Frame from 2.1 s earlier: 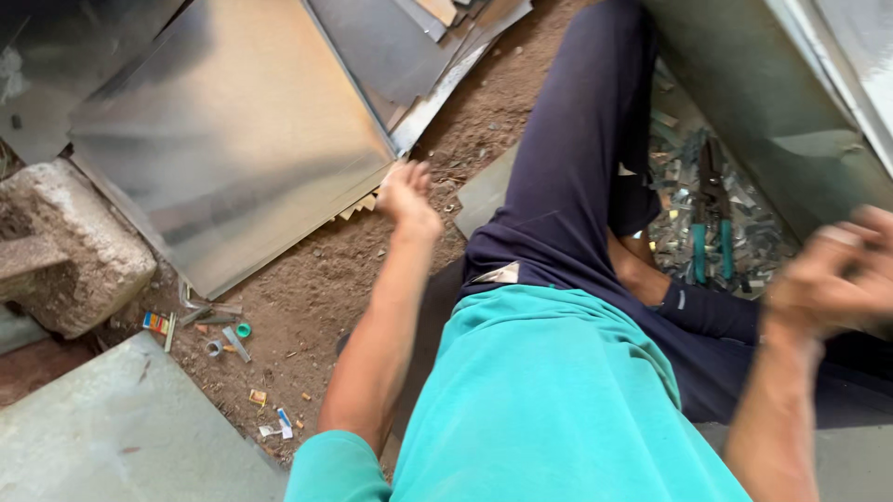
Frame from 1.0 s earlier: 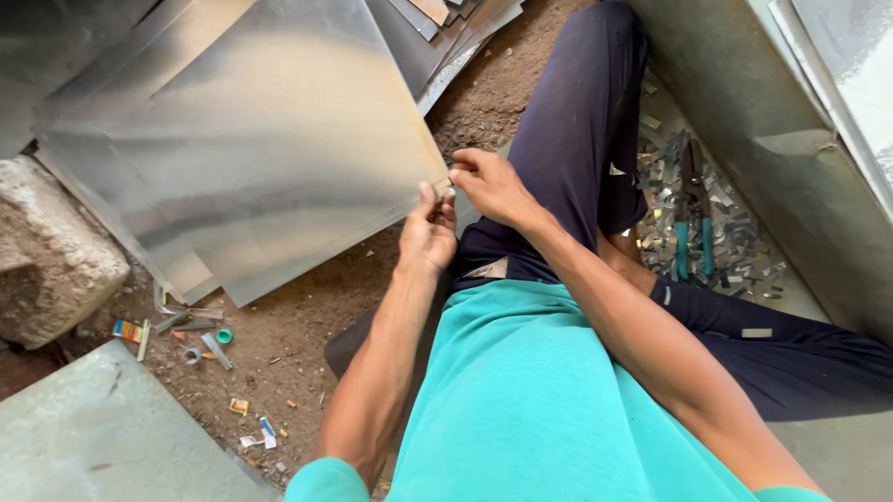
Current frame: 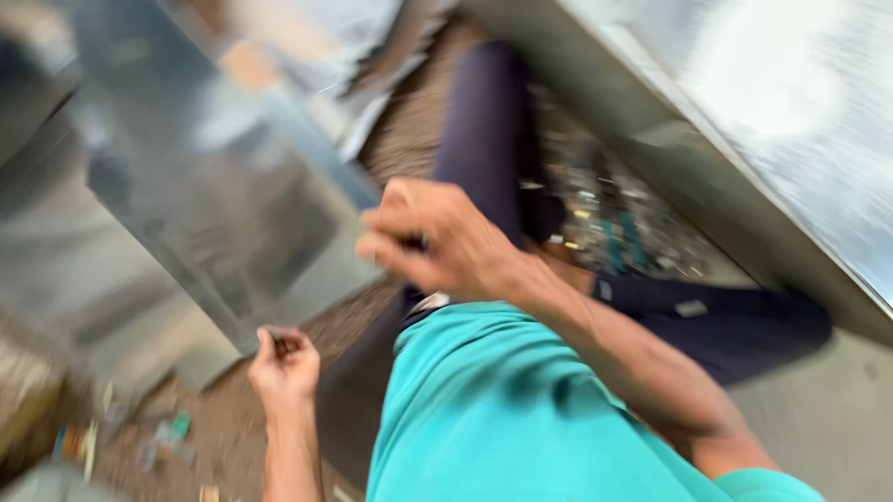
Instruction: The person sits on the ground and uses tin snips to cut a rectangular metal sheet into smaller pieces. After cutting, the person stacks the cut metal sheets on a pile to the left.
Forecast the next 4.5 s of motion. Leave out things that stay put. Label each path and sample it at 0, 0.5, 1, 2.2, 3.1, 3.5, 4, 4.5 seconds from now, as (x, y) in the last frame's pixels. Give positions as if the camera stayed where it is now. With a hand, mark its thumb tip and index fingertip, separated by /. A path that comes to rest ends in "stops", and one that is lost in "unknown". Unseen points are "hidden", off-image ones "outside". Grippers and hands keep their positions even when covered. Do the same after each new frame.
shiny rectangular metal sheet: (223, 188) (831, 142) outside (582, 59) stops
shiny rectangular metal sheet: hidden (551, 218) (551, 218) (67, 253) (78, 240) (69, 244) (186, 245) (667, 161)
left hand: (256, 316)/(263, 315) (654, 160)/(638, 161) (742, 156)/(710, 148) (249, 258)/(257, 251) (270, 240)/(302, 226) (260, 231)/(276, 227) (274, 342)/(329, 345) (443, 222)/(453, 220)
right hand: (381, 254)/(384, 232) (848, 366)/(839, 366) (835, 303)/(830, 296) (352, 250)/(336, 203) (362, 233)/(351, 216) (331, 232)/(331, 212) (373, 230)/(355, 204) (845, 365)/(887, 342)

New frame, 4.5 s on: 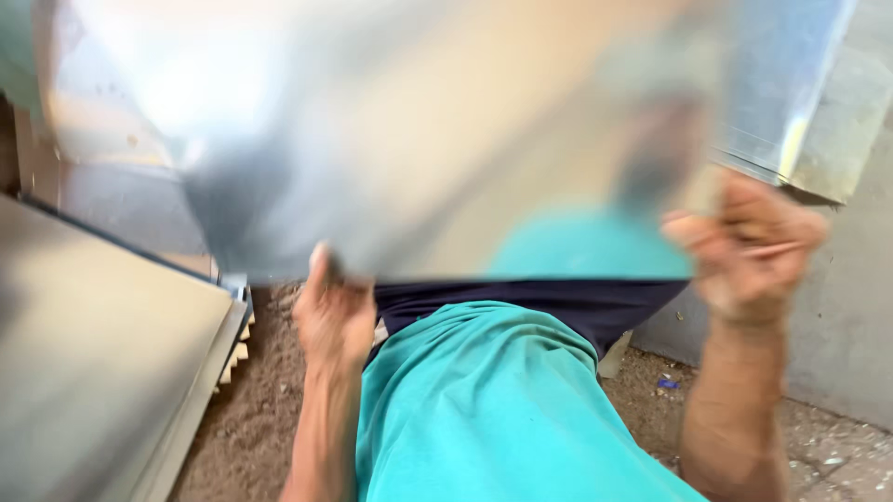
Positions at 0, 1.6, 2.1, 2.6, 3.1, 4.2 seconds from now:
shiny rectangular metal sheet: (419, 125) (428, 73) (428, 73) (428, 73) (428, 73) hidden
shiny rectangular metal sheet: (98, 363) (98, 363) (48, 425) (37, 422) (14, 443) (586, 106)
left hand: (329, 258)/(337, 252) (178, 356)/(223, 348) (178, 360)/(192, 358) (156, 354)/(188, 347) (141, 375)/(164, 371) (390, 202)/(407, 205)
right hand: (681, 223)/(697, 188) (568, 128)/(561, 113) (443, 189)/(438, 176) (438, 197)/(436, 191) (306, 269)/(296, 248) (783, 266)/(821, 252)

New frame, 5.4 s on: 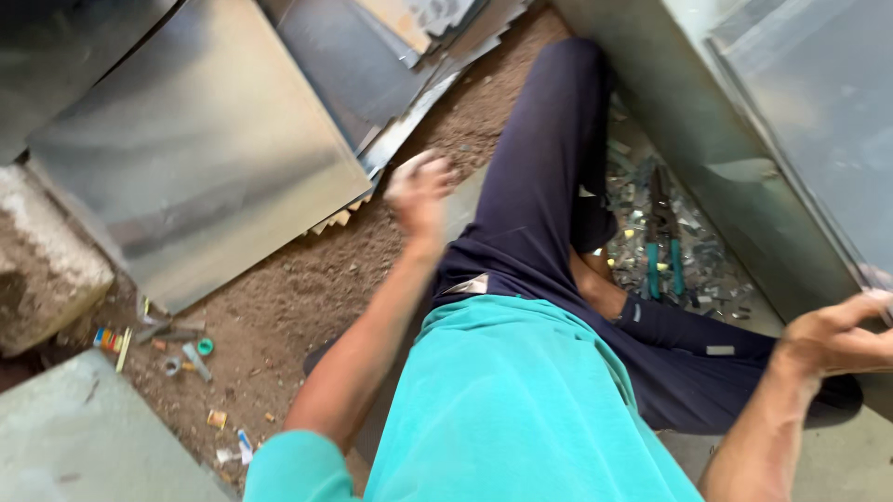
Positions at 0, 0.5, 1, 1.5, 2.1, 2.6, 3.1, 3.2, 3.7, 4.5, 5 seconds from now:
shiny rectangular metal sheet: (823, 119) (743, 98) (743, 98) (743, 98) hidden hidden hidden hidden hidden hidden hidden
shiny rectangular metal sheets: (199, 151) (190, 146) (282, 169) (566, 129) outside outside (763, 157) stops
dull rectangular metal sheet: hidden hidden (184, 175) (184, 175) (184, 175) (184, 175) (196, 168) (157, 183) (185, 163) hidden hidden
left hand: (441, 166)/(439, 156) (309, 180)/(335, 188) (385, 265)/(440, 287) (397, 230)/(412, 230) (862, 217)/(858, 207) (643, 114)/(646, 94) (305, 179)/(316, 174) (269, 175)/(270, 170) (357, 195)/(384, 199) (516, 248)/(522, 251) (455, 182)/(468, 184)
right hand: (885, 296)/(881, 290) (556, 178)/(552, 162) (426, 206)/(426, 197) (665, 307)/(670, 298) outside unknown

